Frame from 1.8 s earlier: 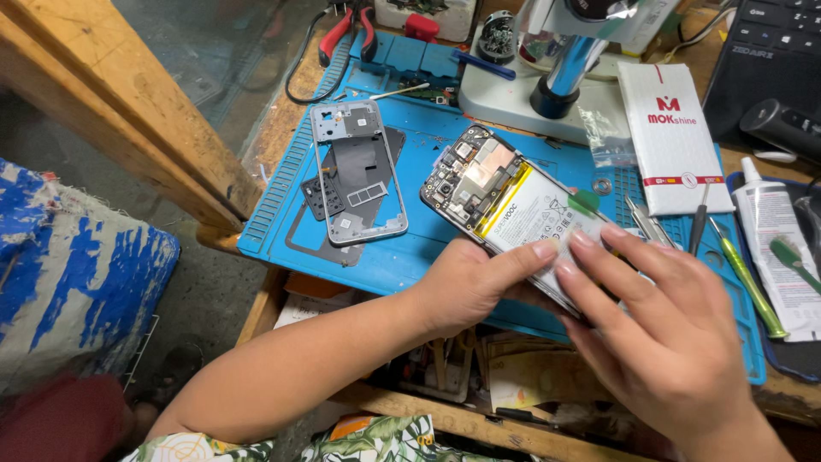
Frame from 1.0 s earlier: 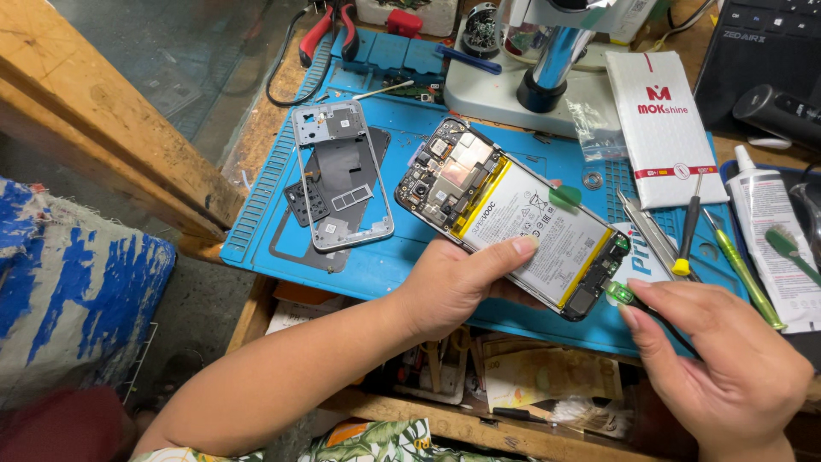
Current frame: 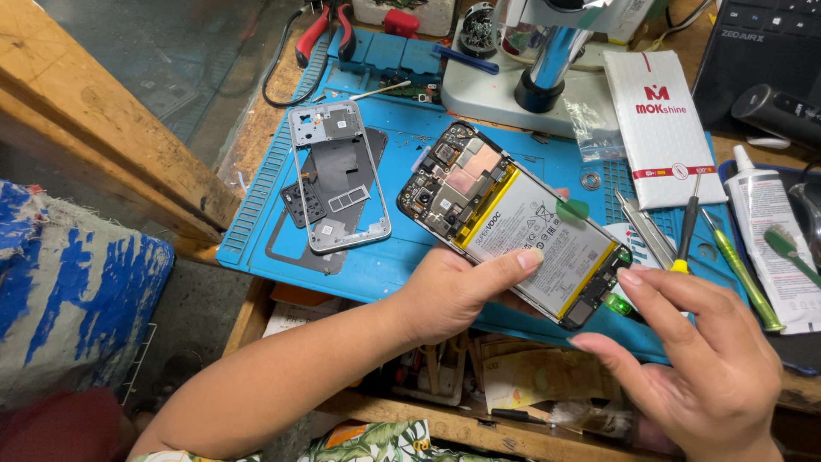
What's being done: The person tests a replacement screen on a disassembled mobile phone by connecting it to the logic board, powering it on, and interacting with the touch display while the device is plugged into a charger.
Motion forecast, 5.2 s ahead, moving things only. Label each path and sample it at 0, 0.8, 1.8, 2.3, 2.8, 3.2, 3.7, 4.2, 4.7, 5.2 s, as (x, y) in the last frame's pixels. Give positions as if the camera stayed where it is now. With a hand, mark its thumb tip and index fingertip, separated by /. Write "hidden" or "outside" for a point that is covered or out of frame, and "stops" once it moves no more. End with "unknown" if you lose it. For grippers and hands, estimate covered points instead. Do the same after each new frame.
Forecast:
black OPPO phone with open back: (513, 225) (516, 229) (578, 206) (569, 218) (532, 240) (530, 240) (531, 254) stops
charging cable with green-lit plug: (620, 305) (614, 313) (608, 342) (547, 369) stops
left hand: (536, 254)/(558, 198) (538, 267)/(561, 217) (542, 281)/(545, 215) (542, 256)/(541, 241) (543, 277)/(530, 203) (541, 276)/(529, 204) (542, 289)/(537, 225) (549, 290)/(534, 196) (554, 294)/(535, 198) (556, 295)/(536, 200)
right hand: (586, 337)/(629, 278) (572, 346)/(614, 278) (621, 282)/(643, 219) (621, 266)/(604, 222) (558, 318)/(560, 249) (544, 370)/(564, 252) (539, 402)/(560, 269) (618, 265)/(598, 249) (603, 255)/(587, 250) (605, 258)/(590, 254)

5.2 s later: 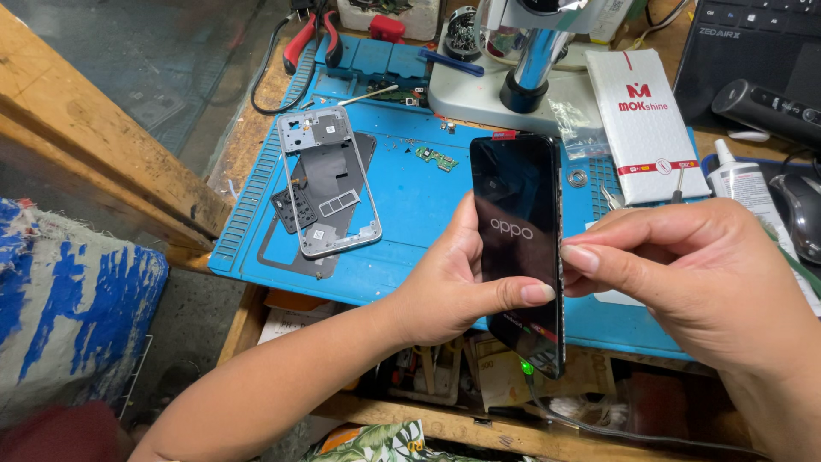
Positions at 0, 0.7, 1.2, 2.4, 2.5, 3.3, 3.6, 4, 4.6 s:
black OPPO phone with open back: (518, 253) (518, 253) (509, 226) (563, 222) (565, 221) (566, 223) (568, 224) (567, 228) (564, 230)
left hand: (540, 293)/(519, 201) (541, 294)/(519, 201) (516, 238)/(503, 172) (516, 246)/(550, 220) (515, 248)/(550, 223) (517, 252)/(552, 220) (517, 252)/(552, 220) (518, 256)/(553, 219) (518, 259)/(529, 213)
right hand: (587, 255)/(573, 252) (585, 255)/(575, 251) (554, 307)/(529, 250) (568, 312)/(554, 255) (568, 312)/(557, 255) (569, 313)/(558, 257) (570, 314)/(558, 258) (567, 316)/(558, 252) (568, 319)/(560, 251)

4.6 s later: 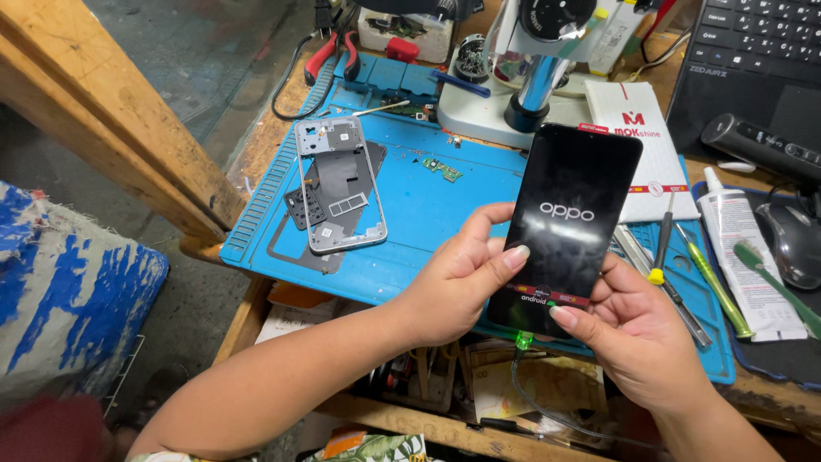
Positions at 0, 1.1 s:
black OPPO phone with open back: (563, 231) (555, 266)
left hand: (520, 254)/(532, 215) (474, 326)/(482, 297)
right hand: (565, 315)/(559, 253) (577, 324)/(580, 245)

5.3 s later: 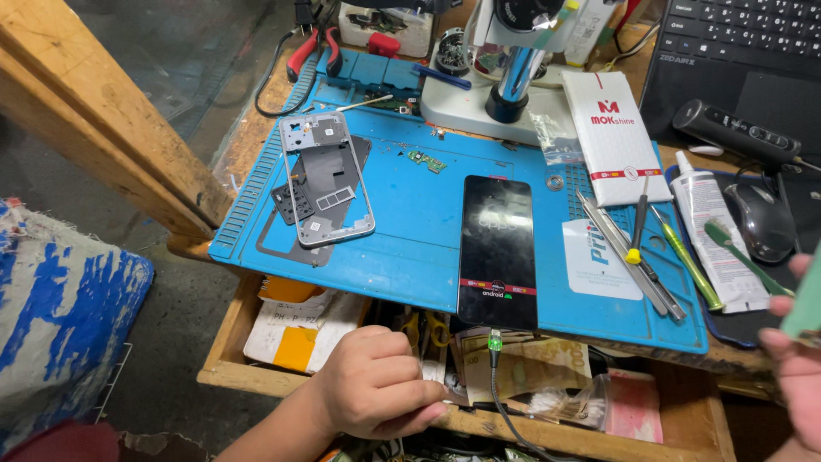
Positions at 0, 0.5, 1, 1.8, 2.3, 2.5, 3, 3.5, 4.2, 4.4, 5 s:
green-backed phone screen with orange flex cable: hidden (676, 249) (510, 299) (431, 287) (408, 291) (403, 292) (377, 334) (359, 353) (333, 358) (333, 357) (311, 344)
left hand: (448, 405)/(436, 394) (448, 401)/(459, 375) (446, 384)/(433, 294) (482, 458)/(495, 396) (473, 449)/(498, 430) (445, 443)/(483, 450) (294, 378)/(364, 270) (292, 382)/(393, 282) (322, 362)/(420, 302) (325, 340)/(400, 300) (294, 305)/(341, 276)

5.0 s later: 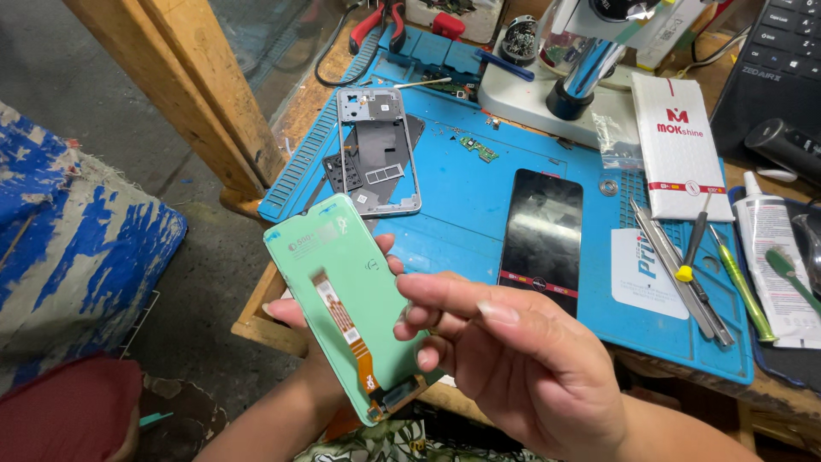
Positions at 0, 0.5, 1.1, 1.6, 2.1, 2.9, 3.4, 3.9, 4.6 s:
green-backed phone screen with orange flex cable: (349, 308) (347, 302) (193, 265) (178, 263) (131, 258) (190, 267) (307, 272) (345, 288) (336, 279)
left hand: (339, 267)/(384, 246) (258, 309)/(377, 237) (110, 338)/(235, 220) (61, 255)/(180, 196) (94, 262)/(121, 216) (79, 292)/(219, 210) (221, 267)/(334, 202) (276, 247)/(376, 208) (253, 246)/(373, 203)
right hand: (500, 306)/(410, 289) outside outside/(472, 447) (500, 447)/(480, 425) (484, 448)/(466, 423) (473, 452)/(455, 429) (418, 456)/(403, 394) (352, 397)/(367, 288) (340, 444)/(336, 440)

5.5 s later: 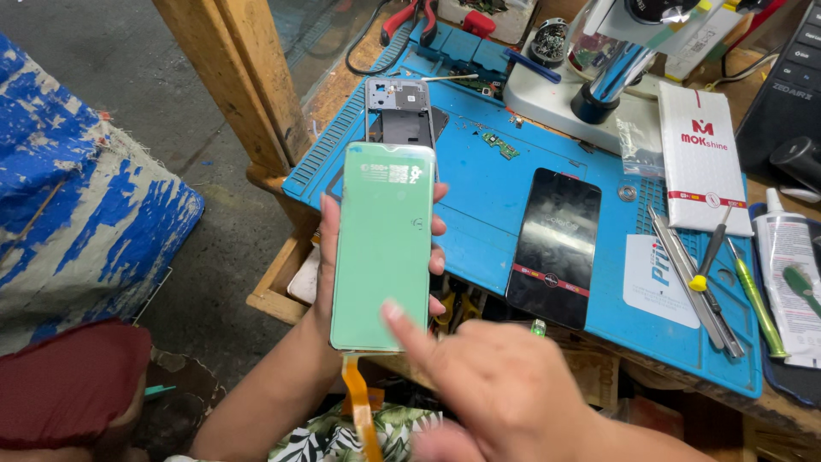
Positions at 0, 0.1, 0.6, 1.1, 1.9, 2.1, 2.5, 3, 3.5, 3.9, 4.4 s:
green-backed phone screen with orange flex cable: (382, 248) (390, 248) (410, 264) (409, 257) (400, 253) (403, 256) (410, 271) (398, 246) (384, 238) (383, 236) (398, 236)
left hand: (315, 193)/(435, 185) (325, 190)/(441, 185) (361, 195)/(469, 209) (367, 188)/(471, 209) (354, 179)/(463, 198) (361, 187)/(452, 199) (373, 195)/(466, 209) (346, 180)/(459, 202) (330, 174)/(451, 193) (322, 177)/(447, 189) (333, 192)/(442, 189)
right hand: (428, 390)/(390, 313) (428, 369)/(407, 285) (456, 296)/(441, 221) (413, 381)/(383, 318) (435, 354)/(419, 295) (468, 301)/(469, 224) (421, 323)/(453, 216) (577, 286)/(480, 235) (546, 297)/(481, 279) outside outside/(429, 452)

